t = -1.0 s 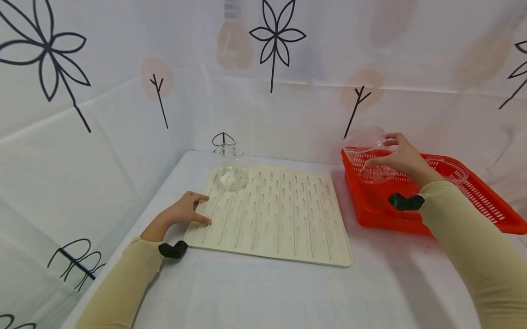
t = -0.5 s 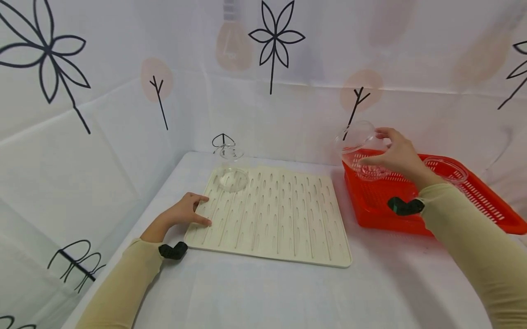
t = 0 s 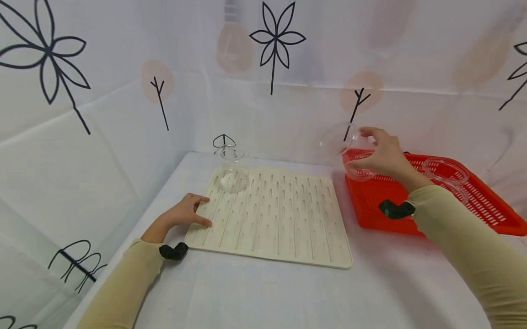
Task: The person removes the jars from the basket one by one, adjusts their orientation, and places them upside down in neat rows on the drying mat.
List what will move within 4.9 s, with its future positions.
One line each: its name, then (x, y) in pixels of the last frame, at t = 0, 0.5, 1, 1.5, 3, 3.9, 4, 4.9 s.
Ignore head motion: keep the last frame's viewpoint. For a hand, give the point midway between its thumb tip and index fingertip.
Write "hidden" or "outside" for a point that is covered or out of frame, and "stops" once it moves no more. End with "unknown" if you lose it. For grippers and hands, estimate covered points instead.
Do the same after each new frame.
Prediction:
clear plastic jar: (349, 152) (333, 152) (321, 153) (313, 157) (294, 163) (289, 165) stops
left hand: (216, 212) (217, 212) (216, 211) (216, 212) (245, 192) (271, 170) (273, 168) (283, 163)
right hand: (362, 146) (346, 147) (333, 150) (326, 155) (306, 165) (300, 166) (300, 167) (296, 169)

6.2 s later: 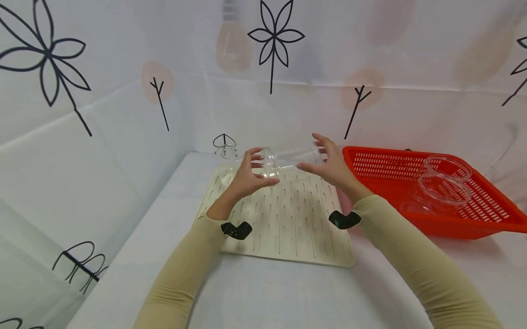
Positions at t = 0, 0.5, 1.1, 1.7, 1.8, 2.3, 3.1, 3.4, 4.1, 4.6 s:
clear plastic jar: (291, 161) (290, 158) (289, 155) (286, 155) (286, 154) (284, 153) (281, 154) (281, 158) (281, 166) (283, 167)
left hand: (278, 163) (276, 162) (275, 161) (275, 167) (275, 167) (267, 169) (245, 183) (237, 187) (221, 192) (218, 196)
right hand: (313, 149) (317, 156) (312, 158) (313, 151) (313, 150) (310, 145) (303, 147) (300, 150) (297, 156) (300, 158)

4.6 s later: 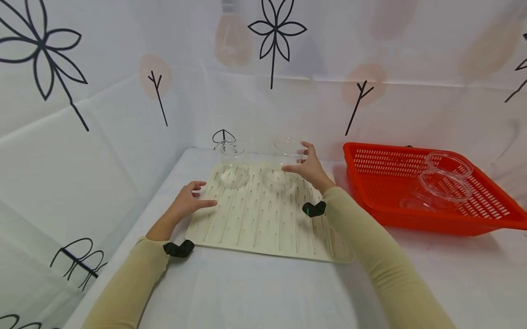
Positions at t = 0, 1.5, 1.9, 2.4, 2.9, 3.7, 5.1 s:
left hand: (217, 193) (215, 206) stops
right hand: (300, 155) (298, 158) (295, 158) (297, 158) (303, 150) (318, 136) (367, 125)

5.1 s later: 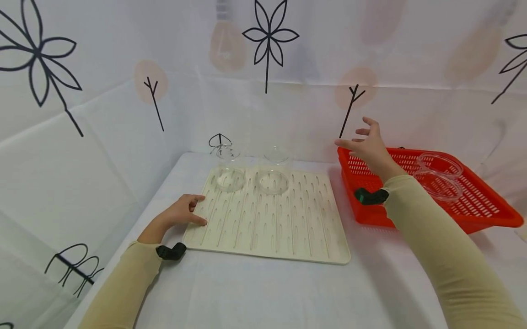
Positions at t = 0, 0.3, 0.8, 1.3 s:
right hand: (359, 127) (374, 130) (393, 132) (410, 134)

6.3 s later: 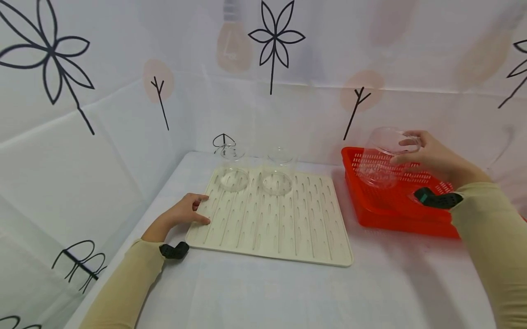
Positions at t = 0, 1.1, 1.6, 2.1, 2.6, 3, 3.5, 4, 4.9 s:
clear plastic jar: (387, 158) (369, 152) (356, 153) (343, 154) (334, 155) (325, 154) (316, 157) (309, 159) (298, 162)
left hand: (216, 210) (216, 210) (216, 208) (216, 205) (216, 205) (216, 205) (216, 205) (216, 205) (222, 190)
right hand: (406, 145) (386, 138) (369, 140) (357, 143) (347, 142) (339, 141) (323, 145) (313, 150) (304, 156)

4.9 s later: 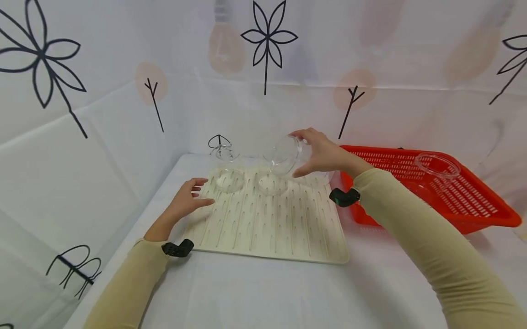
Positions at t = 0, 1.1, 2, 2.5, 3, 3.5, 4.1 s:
clear plastic jar: (293, 161) (284, 161) (279, 163) (277, 166) (281, 164) stops
left hand: (218, 191) (258, 170) (276, 165) (280, 166) (277, 167) (272, 166) (268, 166)
right hand: (299, 155) (291, 157) (285, 161) (285, 163) (289, 156) (300, 151) (309, 154)

